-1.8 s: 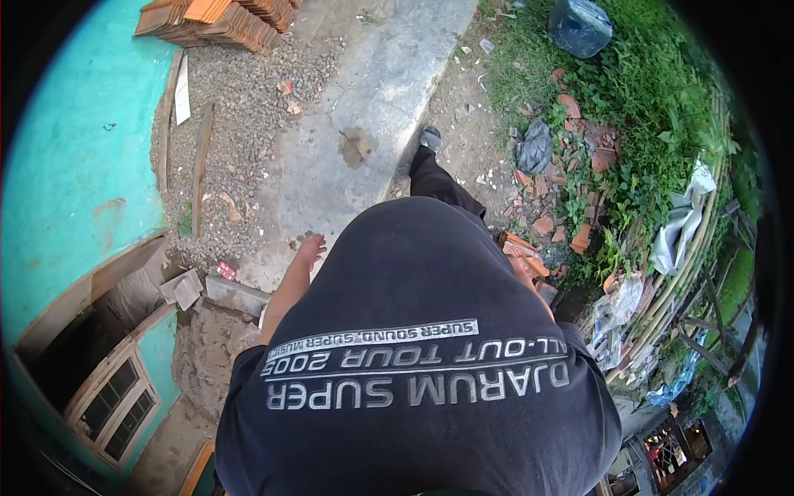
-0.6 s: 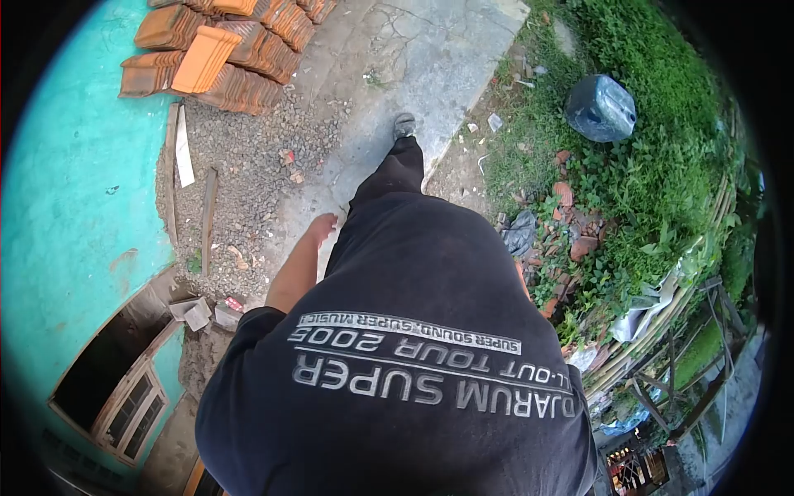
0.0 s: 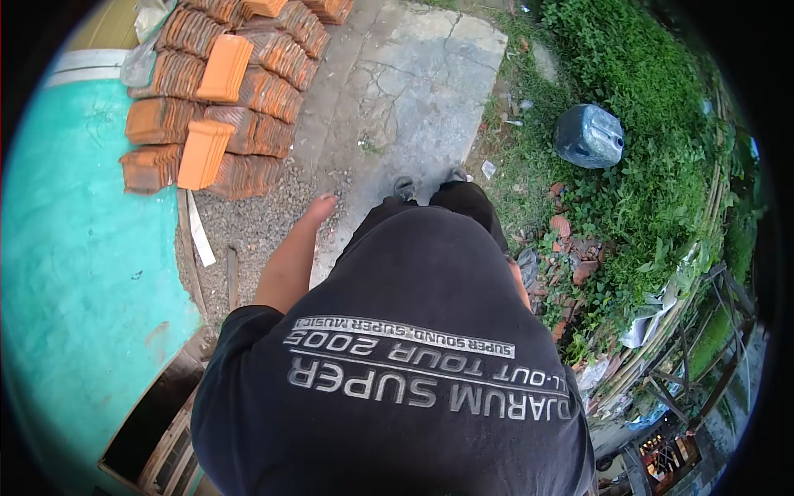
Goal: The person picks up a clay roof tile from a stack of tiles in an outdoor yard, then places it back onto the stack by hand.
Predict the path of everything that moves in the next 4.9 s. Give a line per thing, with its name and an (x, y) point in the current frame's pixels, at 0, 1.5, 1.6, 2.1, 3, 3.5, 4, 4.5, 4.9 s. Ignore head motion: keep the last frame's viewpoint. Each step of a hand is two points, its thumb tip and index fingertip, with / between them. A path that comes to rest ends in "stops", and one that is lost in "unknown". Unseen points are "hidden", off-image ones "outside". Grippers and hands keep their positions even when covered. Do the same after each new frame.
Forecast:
left hand: (338, 196)/(338, 196) (401, 69)/(404, 75) (401, 56)/(403, 61) outside outside outside outside outside outside
right hand: (500, 259)/(498, 256) (568, 107)/(561, 111) (565, 109)/(559, 114) (567, 57)/(564, 62) outside/(556, 1) outside outside unknown

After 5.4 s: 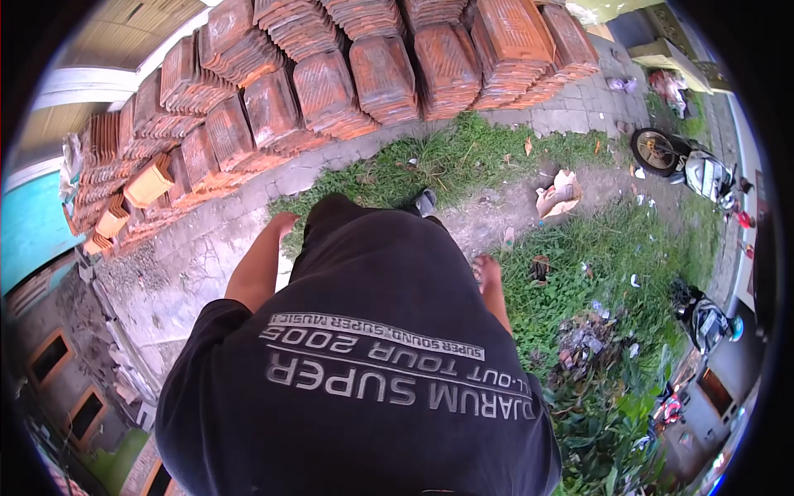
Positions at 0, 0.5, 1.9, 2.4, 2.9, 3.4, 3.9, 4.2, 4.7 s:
weathered orange clay roof tiles (small bunch): (445, 57) (445, 57) (445, 57) (445, 57) (443, 56) (444, 49) (438, 56) (436, 74) (437, 84)
left hand: (297, 220)/(300, 217) (317, 234)/(318, 236) (387, 102)/(384, 106) (432, 89)/(427, 94) (435, 85)/(424, 86) (438, 62)/(434, 74) (435, 82)/(432, 96) (411, 89)/(405, 96) (415, 87)/(418, 75)
right hand: (484, 255)/(479, 252) (509, 211)/(504, 210) (485, 83)/(478, 89) (464, 71)/(457, 79) (465, 73)/(457, 80) (461, 66)/(465, 68) (461, 78)/(462, 75) (469, 78)/(464, 73) (474, 76)/(469, 72)

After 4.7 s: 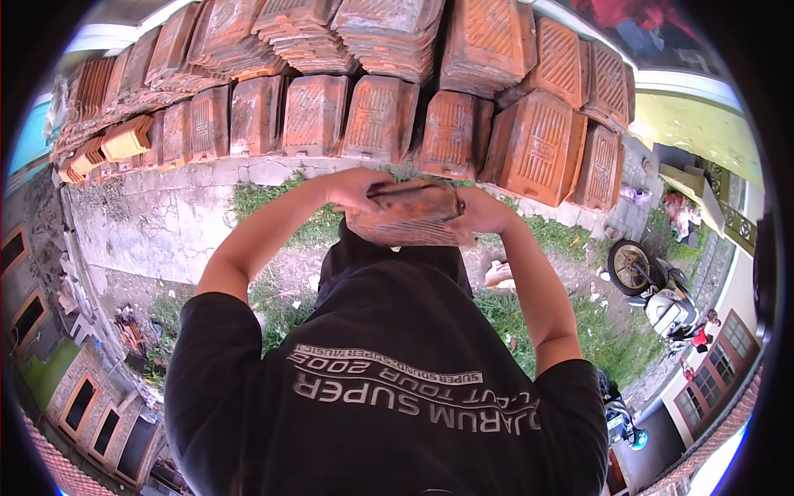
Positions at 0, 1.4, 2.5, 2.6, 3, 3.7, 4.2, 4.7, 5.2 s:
weathered orange clay roof tiles (small bunch): (407, 215) (313, 196) (296, 322) (284, 338) (247, 386) (225, 404) (169, 376) (135, 342) (122, 338)
left hand: (381, 214)/(395, 190) (269, 241)/(269, 212) (288, 370)/(287, 349) (284, 384)/(280, 363) (259, 418)/(253, 400) (237, 431)/(231, 416) (181, 403)/(178, 389) (144, 370)/(144, 357) (131, 363)/(131, 352)
right hand: (450, 225)/(450, 211) (366, 200)/(338, 190) (314, 299)/(299, 282) (297, 324)/(283, 304) (240, 383)/(235, 364) (214, 398)/(214, 382) (155, 361)/(161, 349) (119, 326)/(127, 319) (105, 328)/(112, 321)

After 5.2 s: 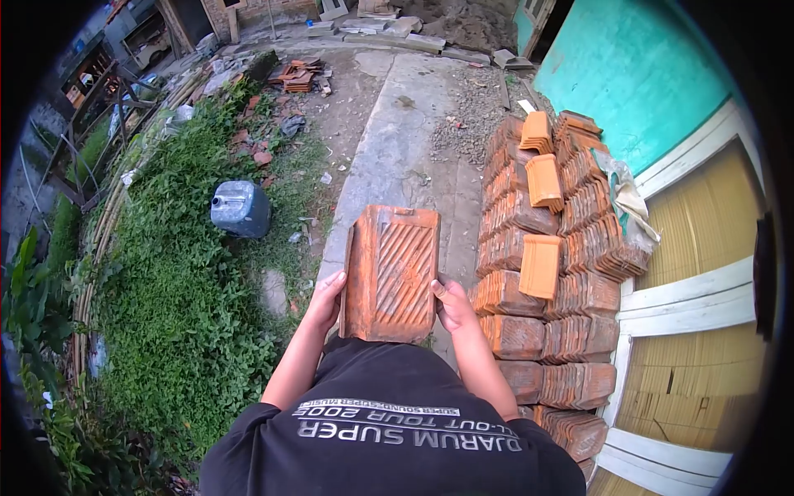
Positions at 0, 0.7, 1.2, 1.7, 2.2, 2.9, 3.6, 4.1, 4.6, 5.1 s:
weathered orange clay roof tiles (small bunch): (391, 273) (375, 139) (387, 92) (412, 64) (424, 49) (415, 25) (411, 12) (419, 5) (417, 2) outside
left hand: (344, 273)/(357, 271) (336, 134)/(349, 138) (353, 86)/(363, 93) (385, 59)/(390, 67) (400, 44)/(406, 50) (396, 21)/(401, 27) (395, 10)/(398, 14) (405, 2)/(409, 6) outside/(407, 4) outside
right hand: (436, 280)/(424, 272) (412, 140)/(406, 146) (422, 92)/(413, 99) (439, 63)/(431, 71) (449, 50)/(442, 57) (436, 24)/(432, 31) (429, 9)/(424, 17) (436, 4)/(431, 10) outside/(428, 6) outside

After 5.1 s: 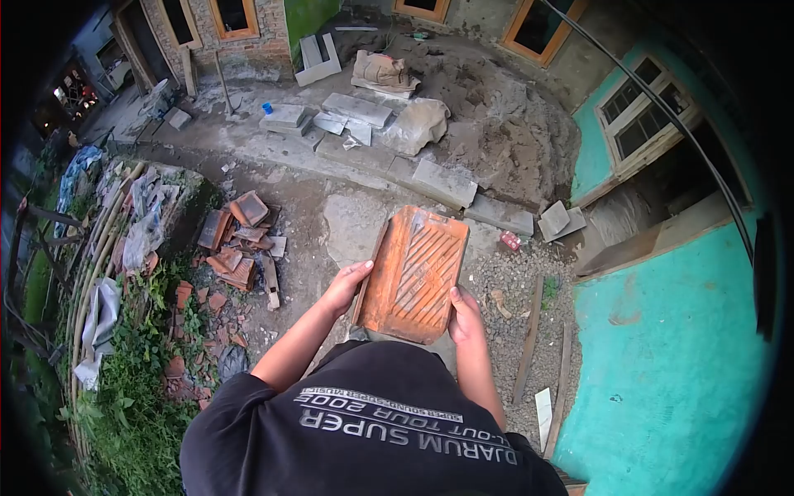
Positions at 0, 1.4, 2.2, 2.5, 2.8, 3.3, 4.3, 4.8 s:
weathered orange clay roof tiles (small bunch): (413, 274) (378, 125) (357, 86) (338, 77) (315, 74) (279, 68) (228, 68) (196, 81)
left hand: (370, 264)/(383, 267) (350, 126)/(355, 131) (332, 83)/(340, 88) (314, 77)/(322, 81) (294, 77)/(302, 81) (261, 75)/(266, 78) (214, 78)/(218, 79) (183, 90)/(188, 90)
right hand: (456, 287)/(445, 280) (412, 115)/(400, 124) (385, 79)/(378, 86) (364, 68)/(359, 75) (340, 62)/(335, 70) (299, 54)/(294, 63) (240, 54)/(238, 63) (209, 67)/(208, 74)

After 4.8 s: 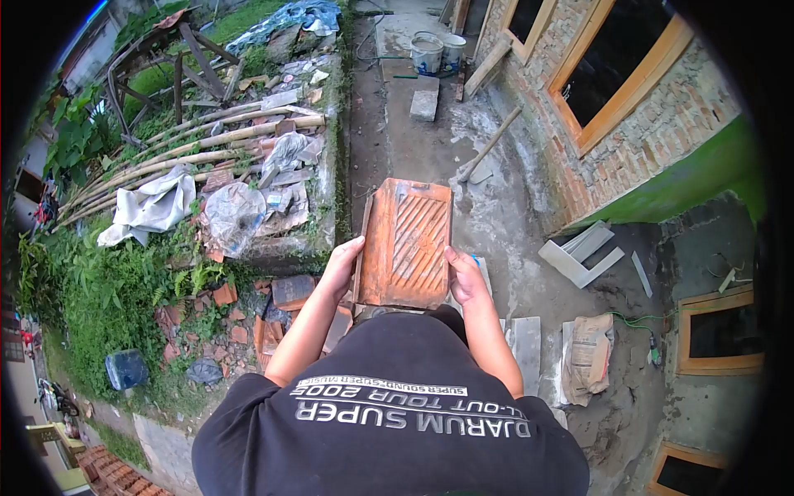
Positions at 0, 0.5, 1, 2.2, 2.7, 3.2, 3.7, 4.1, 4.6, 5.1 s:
weathered orange clay roof tiles (small bunch): (403, 243) (395, 207) (415, 147) (458, 57) (446, 33) (439, 21) (443, 13) (449, 9) (447, 1) outside
left hand: (362, 239)/(376, 241) (355, 205)/(368, 208) (380, 145)/(389, 150) (434, 48)/(440, 56) (424, 28)/(429, 35) (419, 15)/(424, 22) (427, 7)/(430, 13) (434, 4)/(437, 9) outside/(436, 1) outside
right hand: (451, 247)/(438, 245) (437, 205)/(426, 208) (450, 144)/(439, 150) (485, 57)/(477, 63) (471, 33)/(464, 39) (462, 21)/(456, 26) (463, 13)/(457, 18) (468, 9)/(463, 13) (465, 1)/(461, 5) outside

